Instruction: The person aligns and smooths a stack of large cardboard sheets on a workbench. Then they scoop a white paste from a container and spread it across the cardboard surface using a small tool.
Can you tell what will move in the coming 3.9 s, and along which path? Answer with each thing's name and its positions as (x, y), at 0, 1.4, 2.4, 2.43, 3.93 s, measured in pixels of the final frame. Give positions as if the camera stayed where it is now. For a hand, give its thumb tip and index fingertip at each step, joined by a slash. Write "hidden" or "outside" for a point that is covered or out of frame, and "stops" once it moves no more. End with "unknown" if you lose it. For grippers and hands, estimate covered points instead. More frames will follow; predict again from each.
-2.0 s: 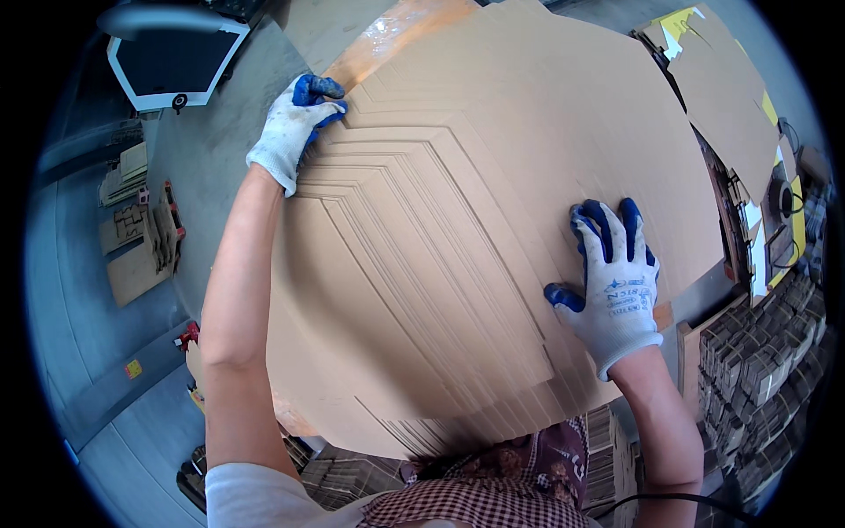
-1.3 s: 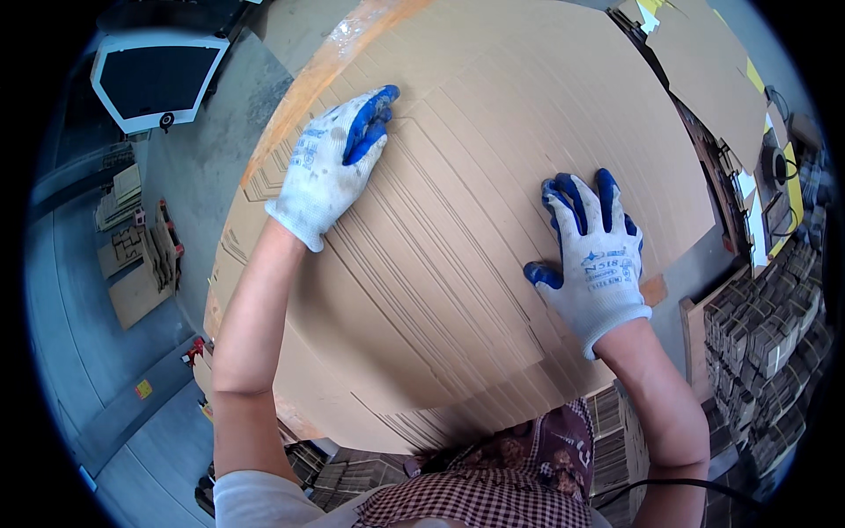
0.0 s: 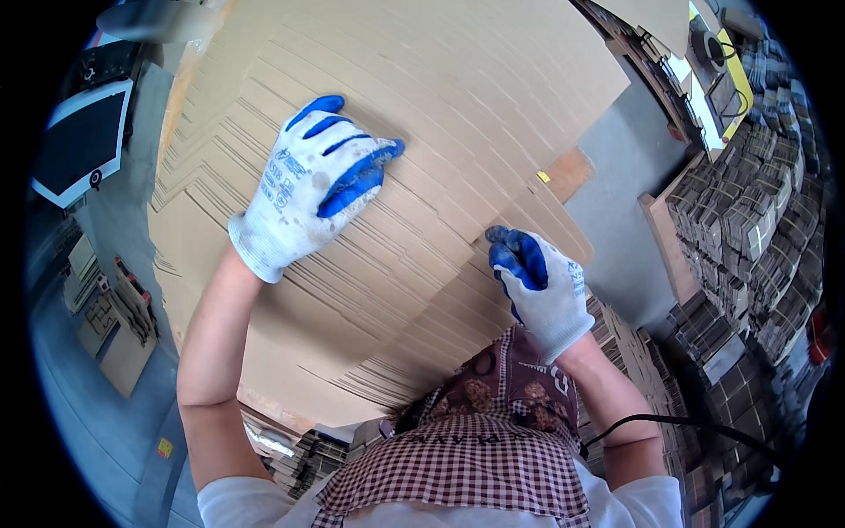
fanned stack of brown cardboard sheets: (363, 218) (369, 223) (376, 218) (373, 220) (345, 229)
left hand: (368, 191)/(387, 150) (408, 235)/(440, 197) (430, 267)/(461, 236) (438, 280)/(470, 253) (485, 267)/(507, 234)
right hand: (495, 267)/(502, 241) (471, 236)/(494, 242) (468, 239)/(494, 235) (467, 240)/(493, 235) (498, 234)/(511, 233)

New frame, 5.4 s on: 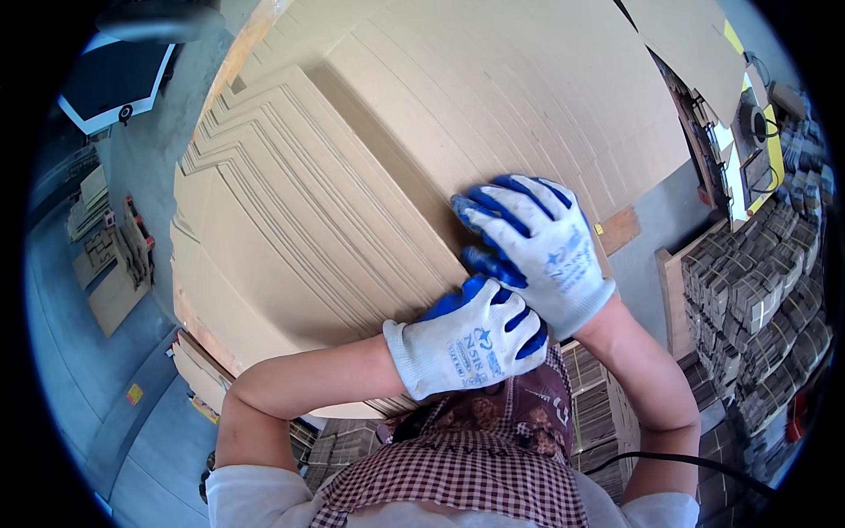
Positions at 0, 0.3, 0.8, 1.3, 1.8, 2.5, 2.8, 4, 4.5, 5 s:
fanned stack of brown cardboard sheets: (350, 238) (343, 239) (348, 238) (353, 244) (399, 233) (387, 229) (383, 227) (377, 220) (381, 220) (385, 218)
left hand: (517, 350)/(531, 334) (504, 341)/(520, 326) (486, 329)/(508, 319) (491, 318)/(513, 310) (344, 107)/(357, 68) (344, 107)/(351, 73) (344, 100)/(345, 67) (332, 75)/(333, 41) (355, 74)/(353, 36) (354, 72)/(352, 39)
right hand: (476, 258)/(460, 206) (474, 269)/(440, 222) (475, 266)/(441, 219) (490, 251)/(457, 217) (515, 314)/(528, 281) (502, 309)/(502, 289) (504, 299)/(503, 284) (440, 346)/(447, 311) (442, 340)/(447, 310) (437, 334)/(446, 305)

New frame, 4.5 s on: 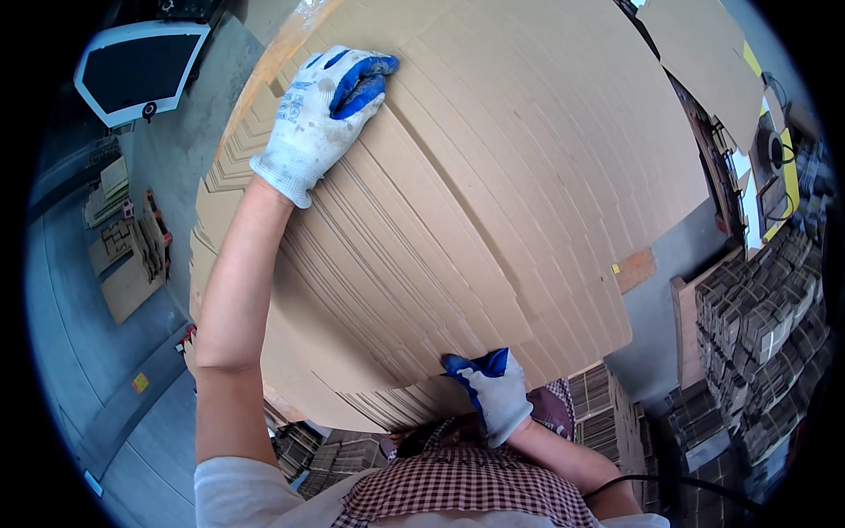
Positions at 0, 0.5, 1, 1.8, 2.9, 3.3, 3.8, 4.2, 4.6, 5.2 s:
fanned stack of brown cardboard sheets: (403, 248) (406, 246) (396, 253) (390, 257) (385, 256) (378, 267) (388, 268) (373, 268) (364, 268) (349, 269)
left hand: (381, 100)/(380, 61) (381, 98)/(379, 64) (352, 95)/(345, 52) (338, 155)/(345, 108) (356, 155)/(356, 108) (350, 183)/(341, 137) (391, 300)/(384, 261) (427, 332)/(442, 258) (412, 297)/(432, 256) (432, 286)/(427, 279)
right hand: (454, 364)/(462, 335) (450, 358)/(461, 330) (501, 349)/(509, 346) (490, 342)/(504, 310) (503, 342)/(506, 326) (496, 329)/(515, 303) (463, 269)/(488, 249) (462, 265)/(485, 245) (459, 267)/(484, 245) (461, 272)/(485, 245)

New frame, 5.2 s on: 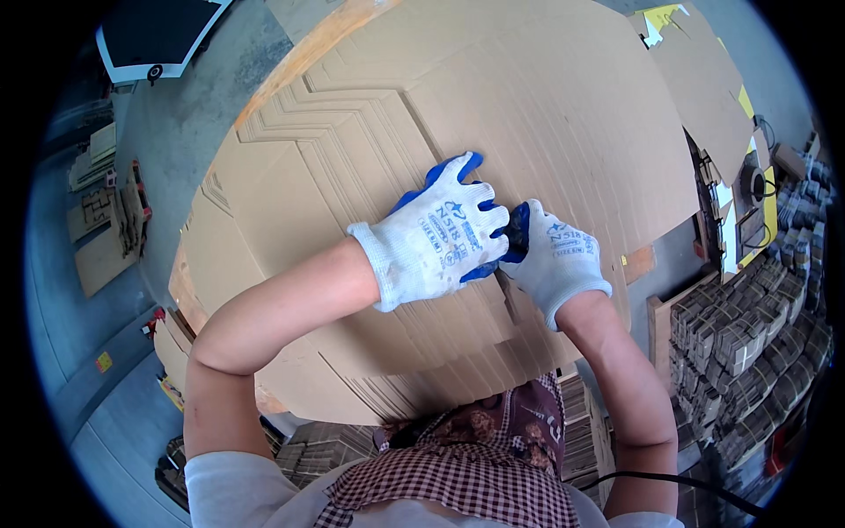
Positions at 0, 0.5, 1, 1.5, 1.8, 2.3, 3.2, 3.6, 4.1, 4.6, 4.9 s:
fanned stack of brown cardboard sheets: (403, 231) (402, 232) (399, 230) (380, 224) (378, 223) (383, 222) (412, 227) (409, 229) (401, 230) stops
left hand: (483, 256)/(477, 249) (471, 259)/(475, 255) (462, 257)/(473, 248) (295, 82)/(296, 59) (292, 90)/(298, 64) (283, 80)/(291, 64) (370, 99)/(373, 71) (476, 249)/(478, 242) (462, 258)/(477, 243) (462, 253)/(467, 253) (452, 256)/(466, 251)

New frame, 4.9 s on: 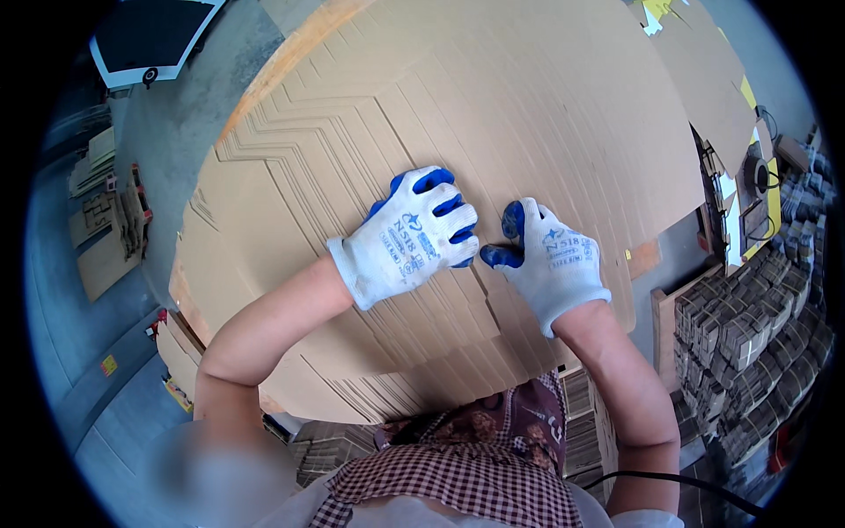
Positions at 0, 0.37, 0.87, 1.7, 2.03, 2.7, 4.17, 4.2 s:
fanned stack of brown cardboard sheets: (393, 231) (403, 234) (425, 244) (412, 240) (402, 244) (393, 243) (375, 250) (375, 250)
left hand: (446, 252)/(460, 247) (434, 240)/(450, 237) (471, 264)/(498, 248) (439, 274)/(456, 242) (438, 311)/(452, 281) (454, 334)/(464, 298) (407, 324)/(426, 302) (408, 324)/(427, 301)
right hand: (493, 246)/(517, 225) (493, 248)/(517, 226) (524, 261)/(535, 237) (516, 265)/(530, 239) (477, 282)/(491, 255) (479, 280)/(492, 253) (452, 278)/(473, 248) (452, 278)/(473, 249)

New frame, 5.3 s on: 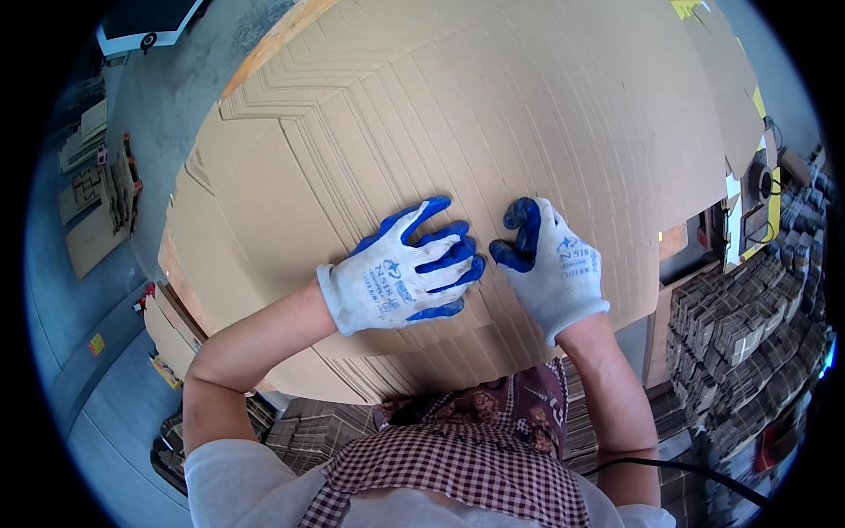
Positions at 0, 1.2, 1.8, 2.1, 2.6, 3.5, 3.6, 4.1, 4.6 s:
fanned stack of brown cardboard sheets: (407, 211) (390, 236) (388, 246) (387, 244) (383, 241) (381, 254) stops
left hand: (452, 298)/(470, 268) (449, 307)/(467, 269) (427, 302)/(448, 268) (420, 303)/(444, 269) (422, 312)/(444, 275) (402, 264)/(423, 226) (373, 235)/(395, 198) (375, 220)/(395, 191) (370, 222)/(394, 188)
right hand: (501, 245)/(516, 219) (500, 247)/(520, 218) (473, 261)/(497, 229) (473, 263)/(499, 228) (466, 271)/(493, 228) (483, 277)/(503, 244) (469, 308)/(485, 275) (434, 343)/(458, 314) (439, 334)/(455, 315)

